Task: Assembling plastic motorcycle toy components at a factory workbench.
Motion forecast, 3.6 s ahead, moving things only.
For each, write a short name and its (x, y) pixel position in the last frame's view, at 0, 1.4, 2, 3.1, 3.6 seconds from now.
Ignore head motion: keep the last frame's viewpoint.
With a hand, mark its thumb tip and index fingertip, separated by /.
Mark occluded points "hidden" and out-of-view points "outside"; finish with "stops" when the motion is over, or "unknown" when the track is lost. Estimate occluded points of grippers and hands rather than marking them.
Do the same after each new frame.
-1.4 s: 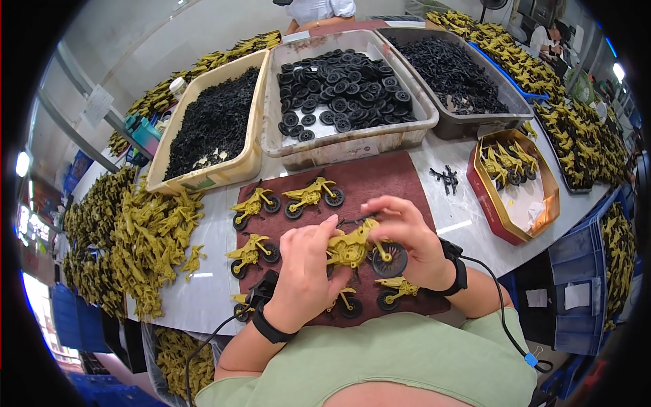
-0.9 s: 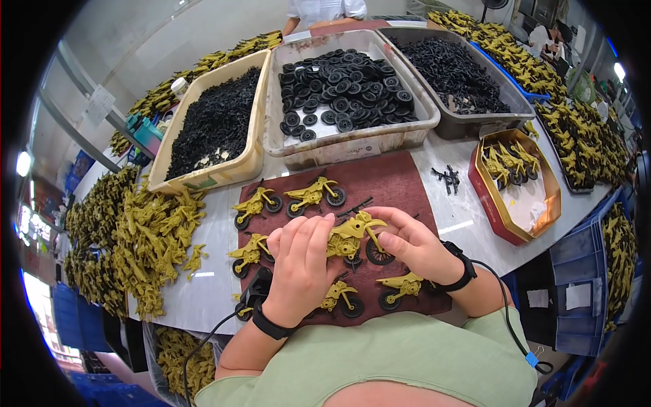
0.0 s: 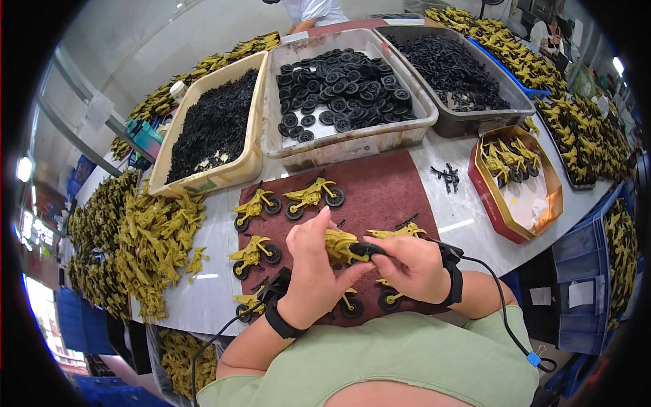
yellow toy motorcycle: (399, 233) (399, 233) hidden (390, 233) (383, 231)
left hand: (372, 273)/(327, 212) (347, 261)/(339, 236) (354, 255)/(341, 215) (304, 252)/(303, 242) (296, 253)/(297, 246)
right hand: (374, 260)/(367, 240) (369, 263)/(367, 240) (359, 257)/(360, 231) (397, 235)/(415, 216) (387, 238)/(392, 217)

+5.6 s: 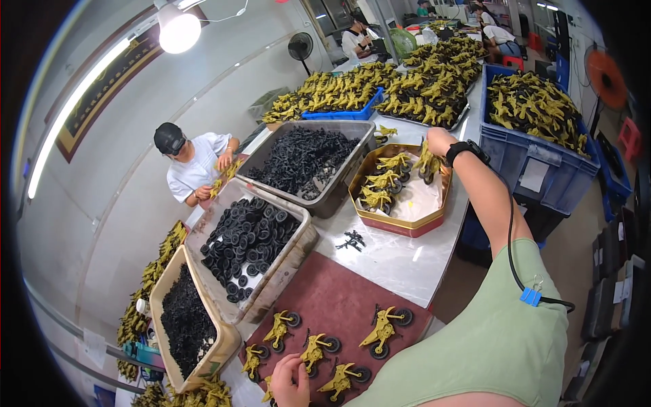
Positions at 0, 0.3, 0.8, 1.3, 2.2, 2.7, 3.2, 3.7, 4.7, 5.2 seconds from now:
yellow toy motorcycle: (428, 163) (425, 156) (426, 157) (429, 173) (417, 178) (422, 177) (424, 176) (425, 181) stops
yellow toy motorcycle: (384, 329) (384, 329) (384, 329) (384, 329) (384, 329) (384, 329) (384, 329) (384, 329) (374, 251) (408, 202)
left hand: (303, 367)/(301, 361) (306, 368)/(304, 362) (303, 372)/(302, 365) (307, 370)/(304, 363) (309, 372)/(306, 365) (309, 372)/(308, 364) (312, 372)/(309, 365) (317, 374)/(314, 368) (337, 387)/(329, 380) (343, 383)/(334, 374)
right hand: (434, 151)/(428, 147) (435, 146)/(440, 140) (437, 144)/(439, 141) (432, 155)/(422, 153) (431, 187)/(412, 162) (432, 177)/(413, 161) (437, 171)/(421, 159) (430, 173)/(424, 172) (396, 245)/(377, 239) (409, 191)/(394, 192)

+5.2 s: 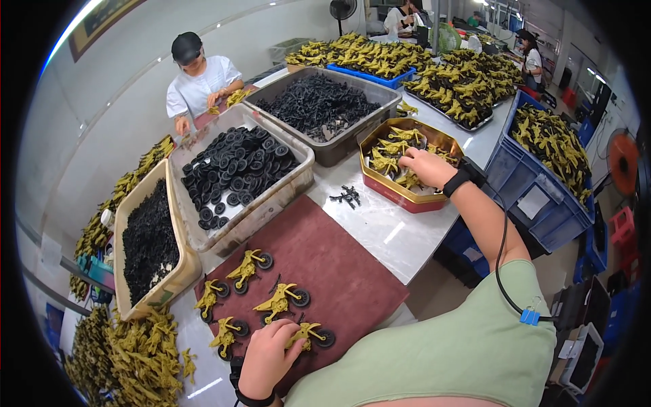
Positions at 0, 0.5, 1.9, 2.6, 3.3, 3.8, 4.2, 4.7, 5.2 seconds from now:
yellow toy motorcycle: (303, 336) (302, 337) (418, 175) hidden hidden hidden hidden hidden hidden
yellow toy motorcycle: (281, 300) (281, 300) (283, 297) (282, 300) (355, 205) (435, 148) (429, 149) hidden hidden
yellow toy motorcycle: (248, 268) (248, 268) (248, 268) (248, 268) (250, 265) (284, 227) (393, 167) (441, 160) (439, 167)
left hand: (304, 343)/(297, 331) (303, 352)/(289, 329) (296, 331)/(284, 310) (272, 328)/(260, 308) (250, 284)/(239, 259) (281, 246)/(267, 215) (393, 189)/(381, 160) (443, 169)/(431, 143) (396, 172)/(394, 165)
right hand: (416, 168)/(401, 164) (346, 305)/(324, 284) (439, 181)/(415, 164) (364, 203)/(355, 194) (378, 220)/(353, 188) (451, 158)/(427, 140) (446, 154)/(424, 134) (436, 152)/(432, 148) (431, 153)/(430, 157)

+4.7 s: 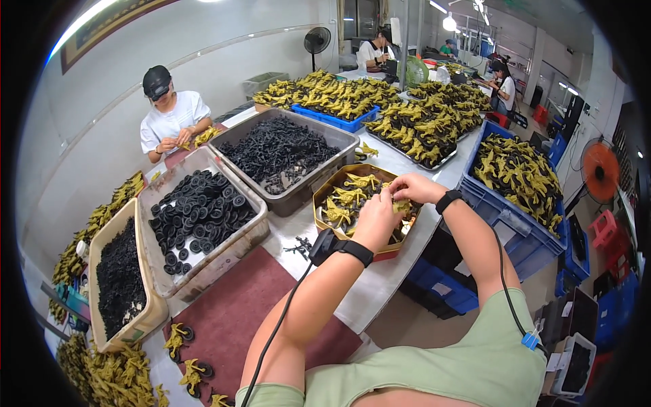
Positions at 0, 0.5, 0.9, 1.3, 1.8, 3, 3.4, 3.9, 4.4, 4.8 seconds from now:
yellow toy motorcycle: (399, 206) (399, 211) (387, 197) hidden hidden hidden hidden hidden hidden hidden
yellow toy motorcycle: (194, 375) (194, 375) (194, 375) (194, 375) (193, 369) (376, 202) hidden hidden hidden hidden
yellow toy motorcycle: (178, 339) (178, 339) (178, 339) (178, 339) (178, 339) (176, 333) (287, 304) (380, 220) (379, 223) (377, 218)
left hand: (399, 216)/(386, 191) (347, 225)/(346, 218) (299, 270)/(298, 261) (183, 330)/(179, 325) (201, 384)/(180, 362) (176, 348)/(166, 335) (282, 325)/(273, 304) (238, 348)/(230, 331) (222, 351)/(218, 338) (223, 352)/(218, 339)
right hand: (393, 198)/(390, 193) (390, 198)/(389, 201) (404, 202)/(390, 193) (388, 232)/(383, 223) (278, 303)/(269, 295) (372, 202)/(382, 191) (287, 312)/(281, 288) (387, 214)/(386, 208) (385, 225)/(389, 214) (374, 202)/(372, 196)

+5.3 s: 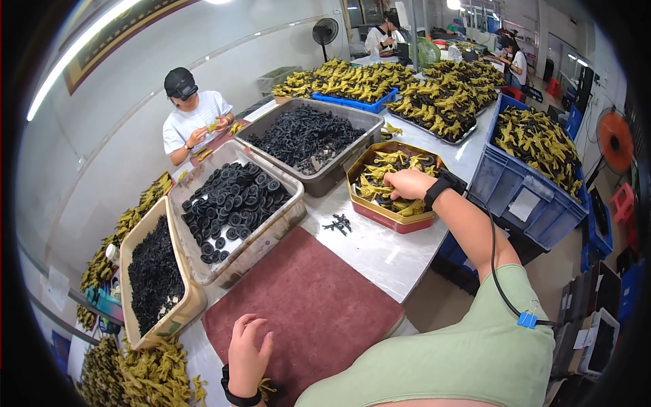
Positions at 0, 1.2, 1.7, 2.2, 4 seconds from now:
yellow toy motorcycle: (265, 388) (272, 377) (269, 370) (267, 373) (401, 160)
left hand: (271, 337)/(264, 325) (276, 388)/(259, 382) (270, 375)/(256, 374) (269, 378)/(243, 377) (288, 375)/(277, 373)
right hand: (393, 198)/(387, 187) (361, 222)/(349, 214) (351, 252)/(337, 235) (352, 264)/(339, 248) (398, 152)/(406, 146)

